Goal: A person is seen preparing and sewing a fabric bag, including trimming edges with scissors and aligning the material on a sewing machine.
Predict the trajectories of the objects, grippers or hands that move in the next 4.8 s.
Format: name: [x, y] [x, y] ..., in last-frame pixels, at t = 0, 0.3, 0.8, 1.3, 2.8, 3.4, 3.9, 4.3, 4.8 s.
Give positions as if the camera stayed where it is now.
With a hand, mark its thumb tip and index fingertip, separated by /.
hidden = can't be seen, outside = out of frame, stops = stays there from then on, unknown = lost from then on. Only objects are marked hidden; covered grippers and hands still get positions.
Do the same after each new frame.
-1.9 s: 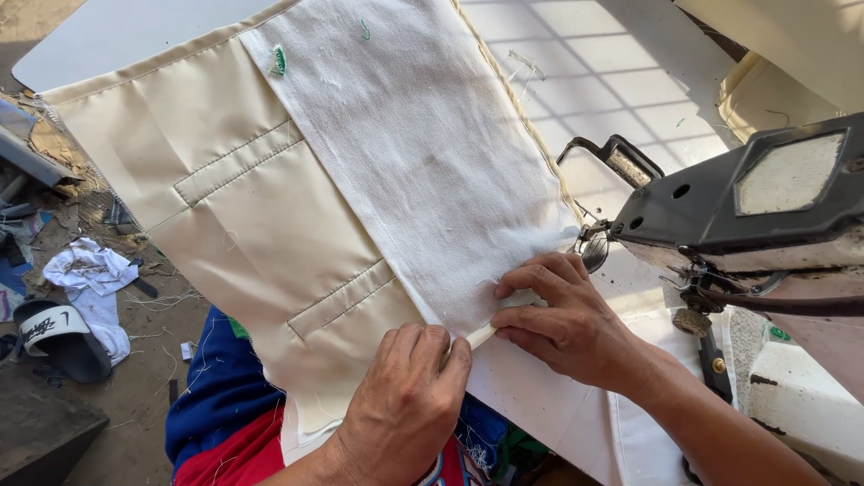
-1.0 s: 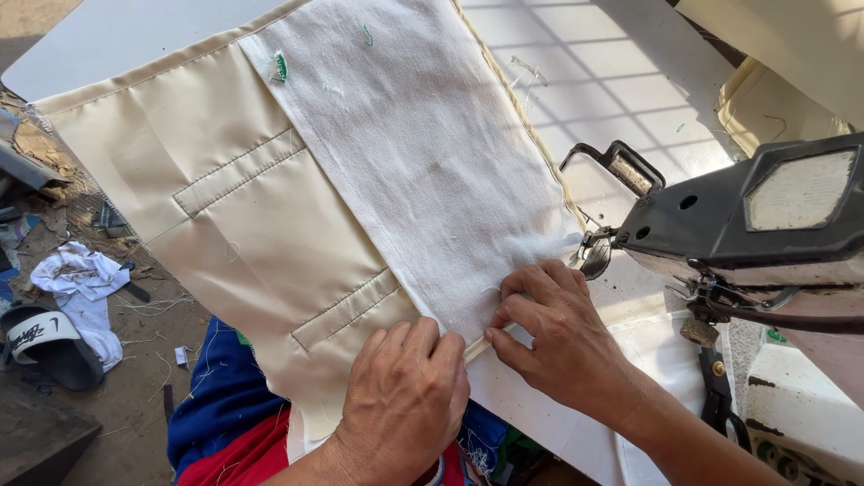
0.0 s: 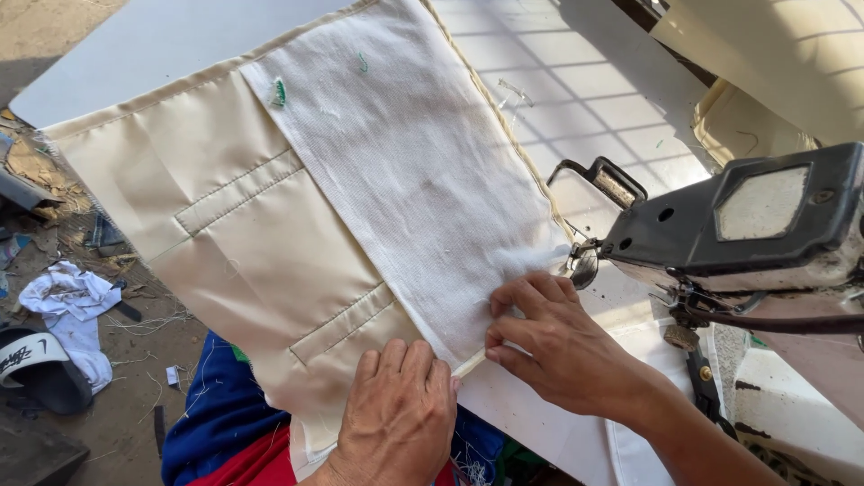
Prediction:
cream and white fabric tote bag with green handles: [342, 205] [339, 204] [339, 205] [330, 234] [381, 279] [388, 280] [394, 260] [388, 256] [388, 263]
left hand: [452, 375]/[434, 390] [447, 369]/[431, 388] [451, 378]/[431, 397] [455, 416]/[457, 408] [555, 298]/[569, 297] [554, 307]/[585, 292] [553, 300]/[576, 293] [556, 299]/[567, 294] [558, 304]/[569, 302]
right hand: [487, 349]/[501, 350] [481, 345]/[496, 347] [478, 346]/[485, 343] [496, 384]/[494, 374] [536, 402]/[532, 381] [537, 411]/[527, 385] [538, 403]/[524, 381] [537, 396]/[528, 376] [531, 393]/[533, 373]

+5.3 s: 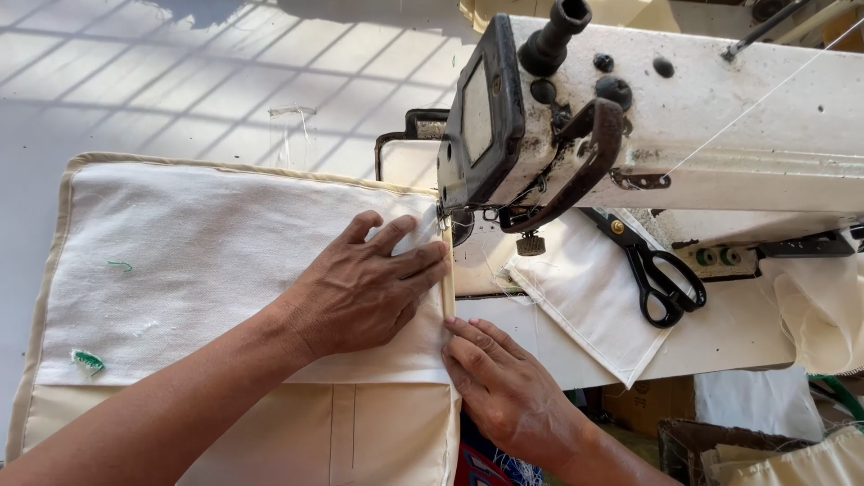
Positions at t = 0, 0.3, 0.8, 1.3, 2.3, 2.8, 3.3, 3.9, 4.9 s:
cream and white fabric tote bag with green handles: [246, 367] [246, 361] [246, 357] [245, 355] [261, 320] [254, 323] [261, 327] [260, 288] [262, 248]
left hand: [421, 289]/[445, 262] [422, 287]/[442, 261] [431, 273]/[451, 261] [427, 299]/[443, 274] [438, 288]/[439, 261] [436, 303]/[446, 273] [432, 313]/[442, 290] [433, 275]/[437, 264] [423, 265]/[443, 252]
right hand: [458, 375]/[441, 354] [453, 371]/[437, 343] [449, 358]/[445, 340] [456, 366]/[436, 334] [456, 338]/[443, 312] [461, 342]/[441, 314] [457, 348]/[442, 323] [452, 301]/[444, 287] [457, 289]/[439, 273]

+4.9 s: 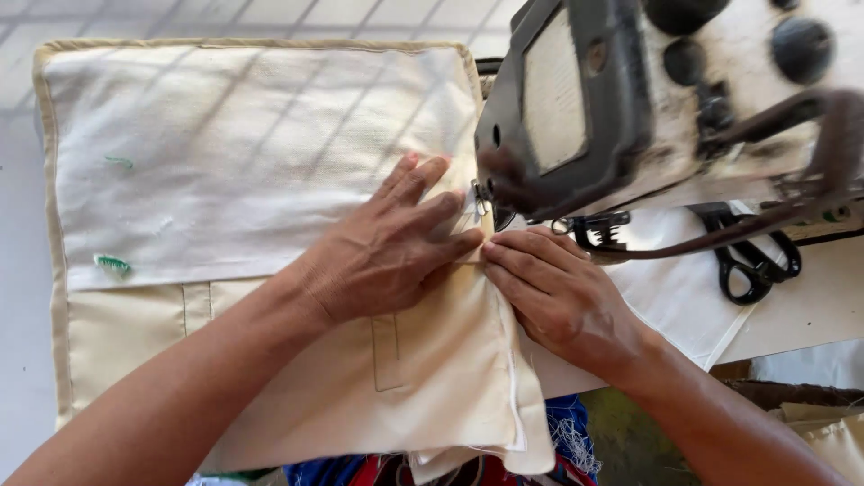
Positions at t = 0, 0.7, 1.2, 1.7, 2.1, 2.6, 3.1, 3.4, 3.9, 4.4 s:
cream and white fabric tote bag with green handles: [277, 259] [319, 134] [265, 162] [244, 174] [239, 180] [246, 172] [238, 174] [252, 211] [268, 274] [273, 278]
left hand: [462, 260]/[484, 242] [431, 393]/[389, 336] [342, 369]/[345, 345] [381, 411]/[357, 399] [364, 425]/[368, 418] [382, 414]/[367, 428] [382, 410]/[375, 424] [459, 424]/[436, 428] [474, 301]/[468, 276] [464, 303]/[482, 283]
right hand: [503, 284]/[480, 265] [466, 268]/[456, 281] [407, 337]/[400, 325] [405, 362]/[382, 365] [407, 372]/[391, 377] [403, 354]/[415, 348] [392, 394]/[381, 385] [453, 434]/[453, 422] [520, 426]/[502, 408] [517, 424]/[503, 415]

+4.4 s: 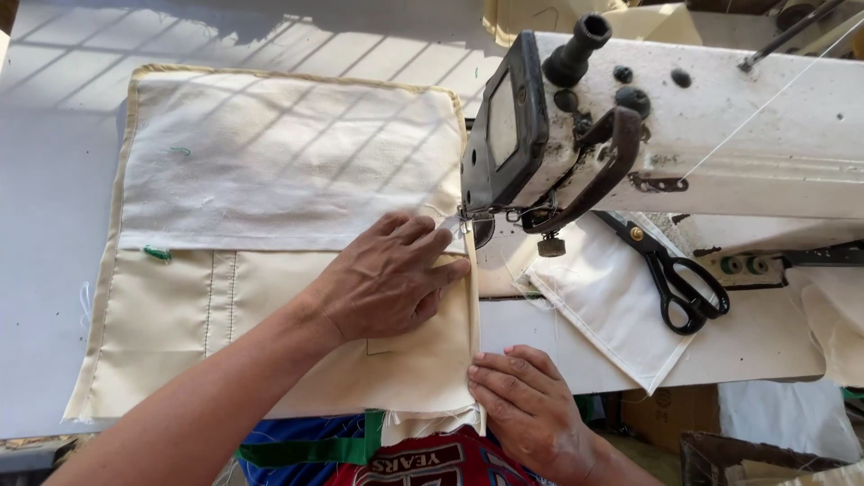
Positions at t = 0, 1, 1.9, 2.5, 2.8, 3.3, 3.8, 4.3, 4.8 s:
cream and white fabric tote bag with green handles: [290, 243] [299, 239] [297, 186] [296, 158] [296, 154] [298, 144] [304, 134] [298, 135] [294, 136]
left hand: [441, 283]/[457, 269] [451, 320]/[470, 294] [443, 271]/[463, 256] [432, 314]/[458, 288] [443, 282]/[455, 257] [449, 285]/[455, 280] [438, 303]/[459, 284] stops
right hand: [476, 391]/[466, 385] [494, 406]/[469, 383] [472, 343]/[461, 332] [467, 304]/[457, 293] [465, 277]/[455, 267] [467, 282]/[464, 278] [488, 304]/[499, 271] [473, 278]/[485, 289] [473, 291]/[482, 304]

